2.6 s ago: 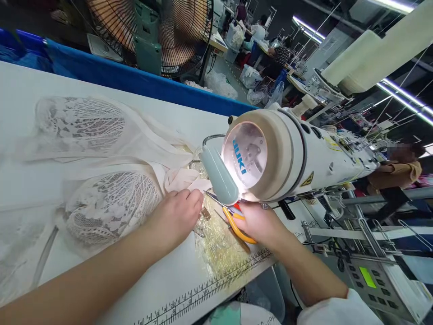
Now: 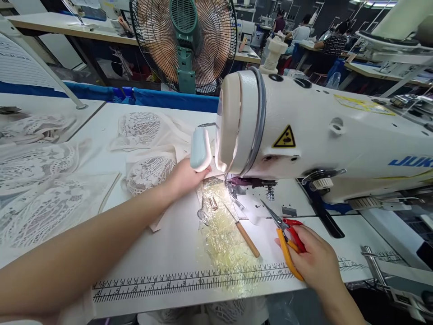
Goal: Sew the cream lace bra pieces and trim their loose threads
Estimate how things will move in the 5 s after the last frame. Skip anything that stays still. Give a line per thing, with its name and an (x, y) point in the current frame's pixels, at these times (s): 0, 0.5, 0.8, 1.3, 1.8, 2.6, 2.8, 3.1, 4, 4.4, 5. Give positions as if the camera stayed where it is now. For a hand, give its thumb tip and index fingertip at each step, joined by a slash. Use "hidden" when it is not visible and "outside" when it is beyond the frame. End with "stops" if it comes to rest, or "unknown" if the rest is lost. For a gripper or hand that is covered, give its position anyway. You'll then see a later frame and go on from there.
scissors with red and yellow handles: (287, 236) (222, 242) (227, 222) (225, 217) (225, 216) (230, 217) (228, 219) (227, 219) (230, 219) stops
awl with wooden handle: (245, 236) (194, 242) (178, 217) stops
right hand: (280, 237)/(282, 233) (223, 226)/(208, 249) (227, 197)/(214, 229) (227, 191)/(211, 223) (226, 191)/(212, 223) (232, 191)/(216, 222) (229, 193)/(215, 225) (227, 193)/(212, 226) (230, 192)/(214, 225) stops

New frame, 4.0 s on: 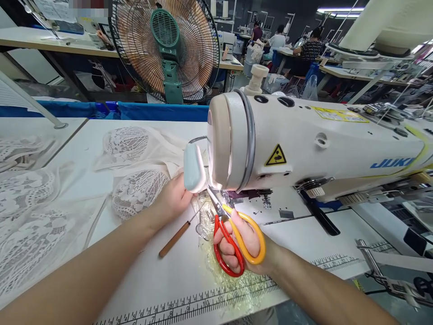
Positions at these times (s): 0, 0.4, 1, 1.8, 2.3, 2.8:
left hand: (193, 187)/(194, 191) (192, 187)/(197, 188) (193, 182)/(192, 188) (205, 189)/(203, 191) (195, 190)/(193, 195) (197, 192)/(193, 199)

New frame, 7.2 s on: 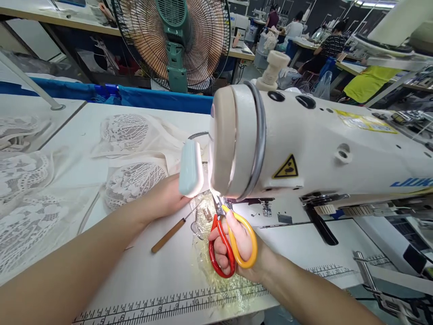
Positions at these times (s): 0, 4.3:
left hand: (195, 193)/(198, 192) (169, 231)/(183, 217)

